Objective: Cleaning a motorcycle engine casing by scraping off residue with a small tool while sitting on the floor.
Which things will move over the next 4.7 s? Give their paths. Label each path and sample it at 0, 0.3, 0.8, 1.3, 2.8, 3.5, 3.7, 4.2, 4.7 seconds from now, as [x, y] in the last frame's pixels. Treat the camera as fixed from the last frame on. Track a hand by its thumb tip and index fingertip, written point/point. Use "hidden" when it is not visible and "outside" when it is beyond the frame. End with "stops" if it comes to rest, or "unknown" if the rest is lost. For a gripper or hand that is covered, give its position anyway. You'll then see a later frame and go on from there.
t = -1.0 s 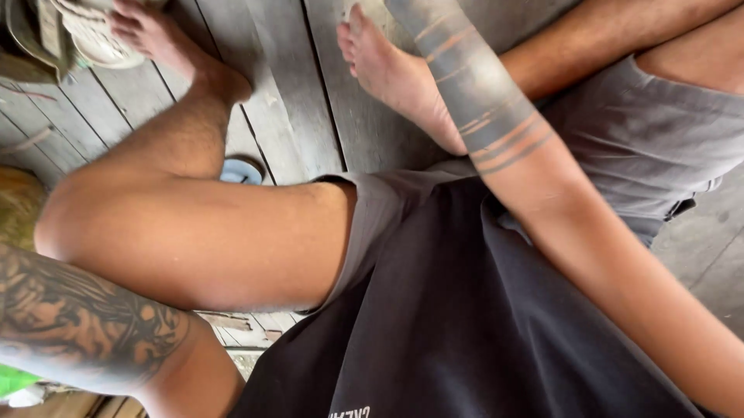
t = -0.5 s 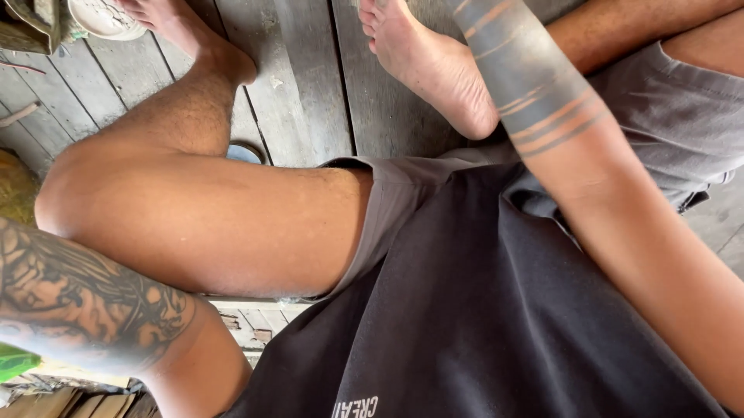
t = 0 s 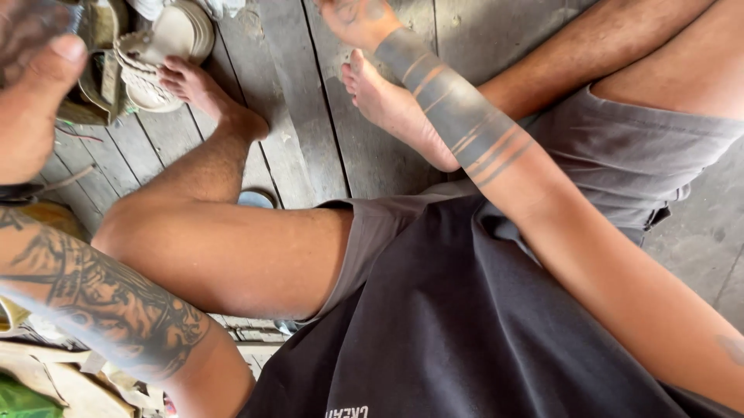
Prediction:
gray metal engine casing: hidden outside outside outside outside outside outside outside [276, 57]
left hand: [80, 52]/outside [109, 58]/[69, 2] [131, 40]/[107, 14] outside [203, 53]/outside outside outside outside/[168, 5] [238, 132]/[210, 119]
right hand: outside/[327, 8] outside outside outside unknown

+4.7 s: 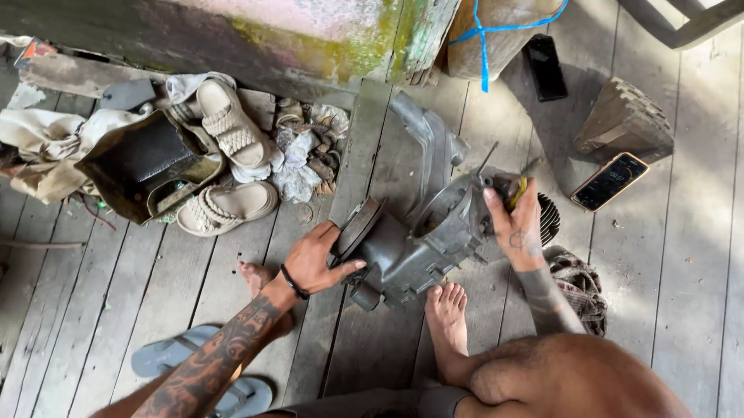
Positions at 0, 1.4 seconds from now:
yellow-handled scraper tool: [518, 189] [547, 129]
left hand: [361, 262]/[337, 244] [286, 259]/[281, 203]
right hand: [481, 190]/[508, 177] [524, 142]/[550, 122]

